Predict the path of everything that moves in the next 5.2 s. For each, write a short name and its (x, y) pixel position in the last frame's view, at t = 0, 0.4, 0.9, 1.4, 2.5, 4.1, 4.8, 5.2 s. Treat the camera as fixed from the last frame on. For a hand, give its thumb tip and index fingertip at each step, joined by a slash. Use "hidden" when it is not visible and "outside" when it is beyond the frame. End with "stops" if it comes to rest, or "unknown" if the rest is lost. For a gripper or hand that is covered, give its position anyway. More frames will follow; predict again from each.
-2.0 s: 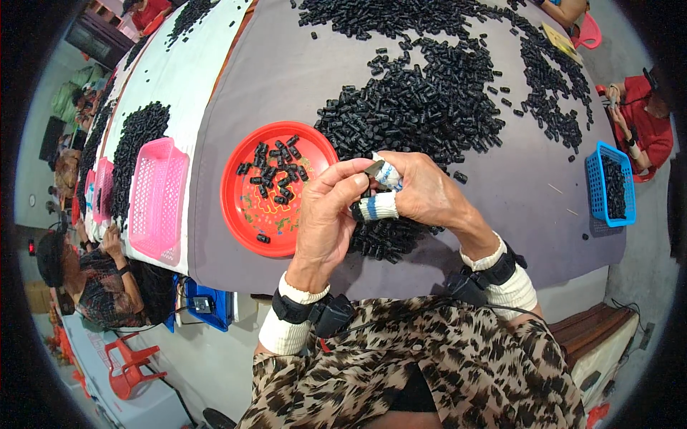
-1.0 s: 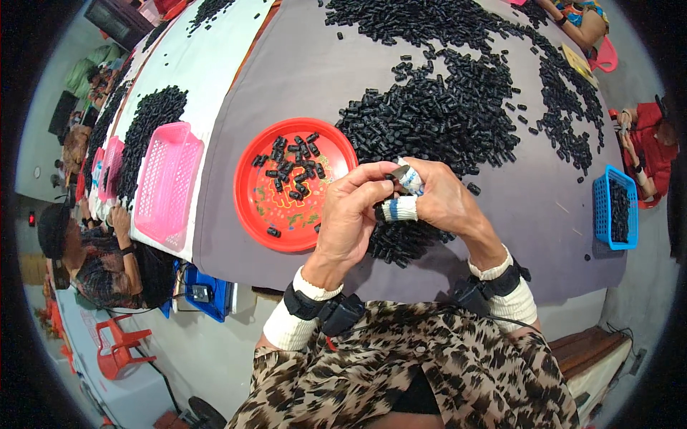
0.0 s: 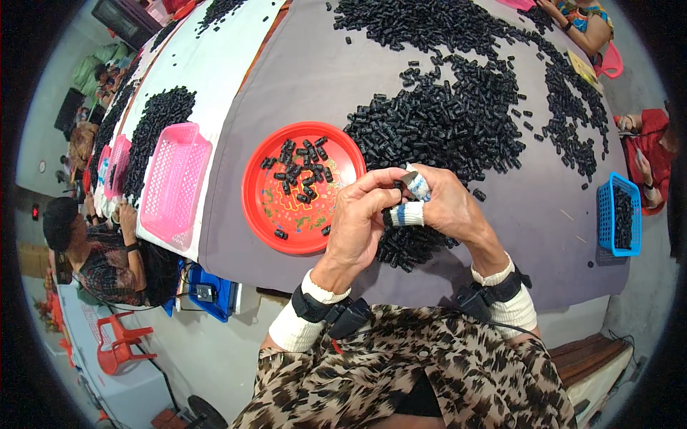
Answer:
small metal trimming blade: (409, 178) (401, 171) (421, 161) (459, 156) (448, 168) (428, 166) stops
small black plastic cylinder: (401, 191) (382, 186) (328, 229) (328, 229) (328, 229) hidden hidden hidden
left hand: (392, 194)/(402, 173) (377, 179)/(392, 163) (347, 174)/(346, 157) (335, 182)/(336, 171) (410, 209)/(408, 201) (390, 171)/(397, 150) (394, 173)/(401, 154) (398, 176)/(403, 155)
right hand: (393, 214)/(404, 197) (387, 206)/(398, 189) (407, 183)/(419, 183) (462, 179)/(453, 175) (448, 188)/(438, 184) (410, 193)/(412, 181) (402, 196)/(410, 181) (403, 199)/(409, 180)

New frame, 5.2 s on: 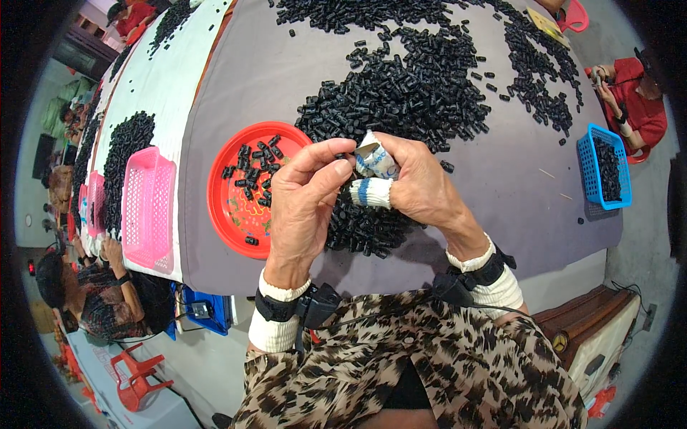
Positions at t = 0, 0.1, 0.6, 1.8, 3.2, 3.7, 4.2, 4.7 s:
small metal trimming blade: (368, 149) (367, 149) (371, 141) (350, 153) (354, 162) (354, 164) (352, 157) (350, 158)
left hand: (341, 165)/(344, 141) (339, 164)/(344, 142) (335, 162)/(342, 137) (330, 161)/(341, 138) (336, 165)/(350, 146) (336, 165)/(349, 147) (326, 159)/(342, 140) (325, 162)/(342, 142)
right hand: (351, 189)/(357, 167) (350, 188)/(355, 165) (350, 177)/(360, 156) (347, 191)/(368, 168) (351, 194)/(367, 177) (348, 199)/(368, 179) (345, 193)/(364, 174) (348, 193)/(367, 173)

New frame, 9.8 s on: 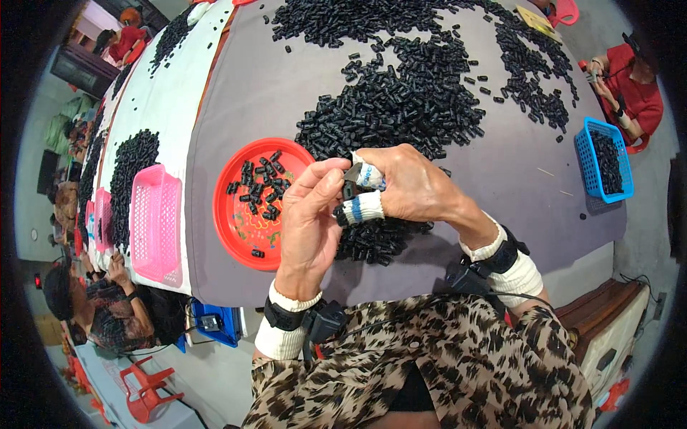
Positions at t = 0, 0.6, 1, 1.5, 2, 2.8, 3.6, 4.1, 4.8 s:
small metal trimming blade: (352, 173) (353, 176) (353, 180) (353, 186) (358, 167) (352, 173) (352, 185) (384, 138) (406, 144)
left hand: (332, 172)/(343, 161) (335, 176)/(343, 165) (338, 178)/(346, 167) (335, 175)/(343, 165) (337, 173)/(347, 160) (330, 174)/(344, 161) (330, 177)/(343, 167) (250, 186)/(251, 177) (373, 184)/(373, 171)
right hand: (344, 211)/(368, 181) (345, 213)/(368, 187) (347, 216)/(364, 192) (350, 216)/(366, 192) (347, 209)/(368, 182) (349, 209)/(370, 182) (350, 213)/(370, 189) (382, 158)/(390, 157) (405, 162)/(410, 164)

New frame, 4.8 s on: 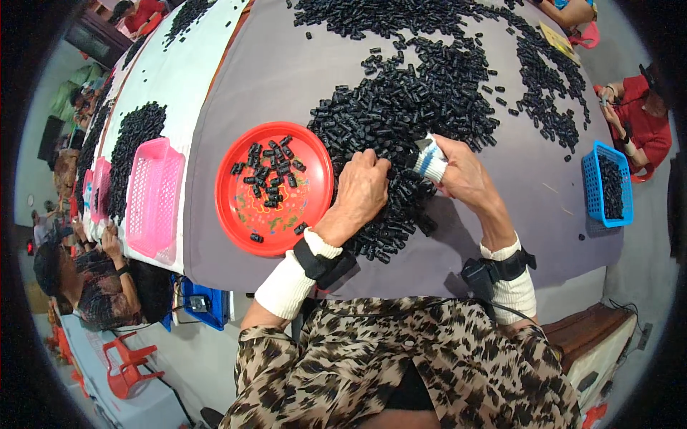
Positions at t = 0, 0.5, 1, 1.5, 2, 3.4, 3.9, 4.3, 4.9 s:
small metal trimming blade: (423, 144) (406, 144) (367, 127) (368, 134) (359, 144) (360, 153) (364, 145) (361, 151) (362, 157)
small black plastic cylinder: hidden (367, 156) (343, 149) (345, 152) (349, 161) (355, 170) (352, 161) (356, 167) (360, 172)
left hand: (382, 179)/(384, 167) (353, 144)/(365, 136) (317, 137)/(339, 127) (321, 141)/(340, 128) (327, 143)/(350, 132) (336, 152)/(356, 142) (343, 159)/(352, 135) (343, 161)/(353, 139) (344, 161)/(358, 142)
right hand: (420, 161)/(424, 163) (393, 172)/(405, 160) (348, 167)/(359, 148) (347, 171)/(359, 158) (347, 191)/(364, 164) (350, 198)/(372, 170) (352, 186)/(374, 166) (352, 192)/(376, 170) (356, 196)/(375, 174)

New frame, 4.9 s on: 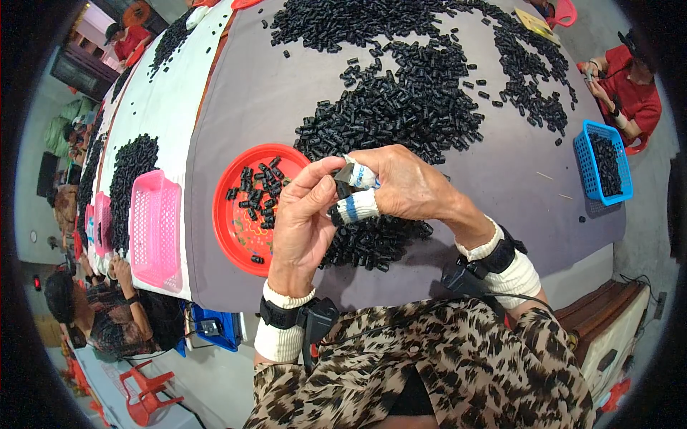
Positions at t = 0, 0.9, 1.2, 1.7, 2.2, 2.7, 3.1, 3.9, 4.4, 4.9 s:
small metal trimming blade: (343, 174) (345, 172) (345, 173) (350, 168) (345, 174) (344, 172) (340, 182) (395, 154) (387, 159) (343, 154)
left hand: (326, 180)/(338, 160) (323, 176)/(338, 157) (325, 181)/(338, 160) (321, 177)/(336, 157) (323, 184)/(335, 161) (322, 183)/(334, 160) (321, 183)/(332, 164) (368, 201)/(372, 189) (361, 191)/(361, 181) (304, 172)/(317, 146)
right hand: (341, 213)/(359, 188) (343, 209)/(359, 186) (342, 211)/(362, 185) (343, 210)/(359, 185) (344, 215)/(363, 189) (348, 206)/(362, 189) (345, 212)/(359, 192) (397, 170)/(404, 172) (385, 181)/(395, 176) (328, 200)/(351, 176)

